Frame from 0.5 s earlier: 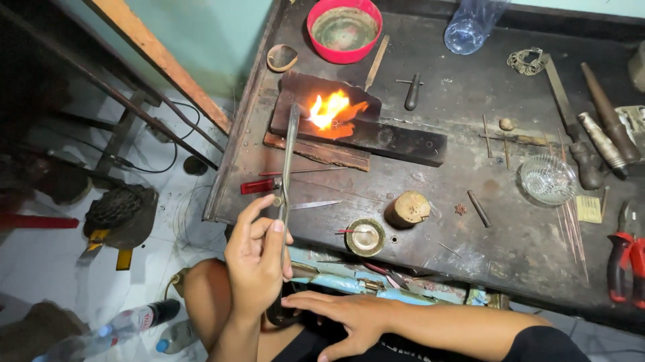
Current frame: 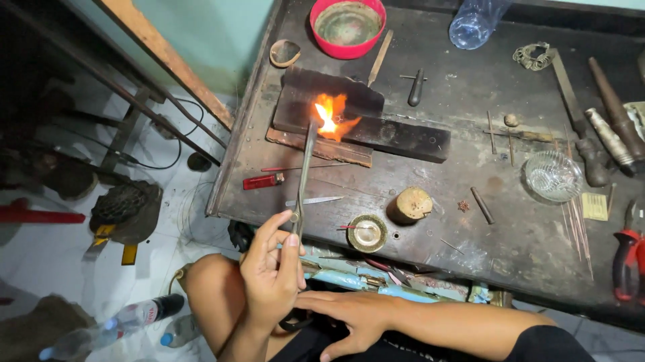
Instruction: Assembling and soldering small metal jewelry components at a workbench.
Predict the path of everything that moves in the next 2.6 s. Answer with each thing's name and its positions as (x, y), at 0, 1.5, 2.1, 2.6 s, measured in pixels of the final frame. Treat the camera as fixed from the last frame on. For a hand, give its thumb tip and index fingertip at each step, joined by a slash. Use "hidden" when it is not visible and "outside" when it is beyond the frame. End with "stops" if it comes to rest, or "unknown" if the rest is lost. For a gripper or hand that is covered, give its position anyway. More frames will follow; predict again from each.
metal gas soldering torch: (299, 204) (326, 179) (285, 185) (292, 203)
left hand: (292, 238)/(289, 213) (315, 209)/(321, 183) (278, 210)/(276, 186) (287, 237)/(283, 213)
right hand: (327, 358)/(290, 300) (322, 350)/(291, 301) (321, 354)/(287, 299) (325, 360)/(293, 314)

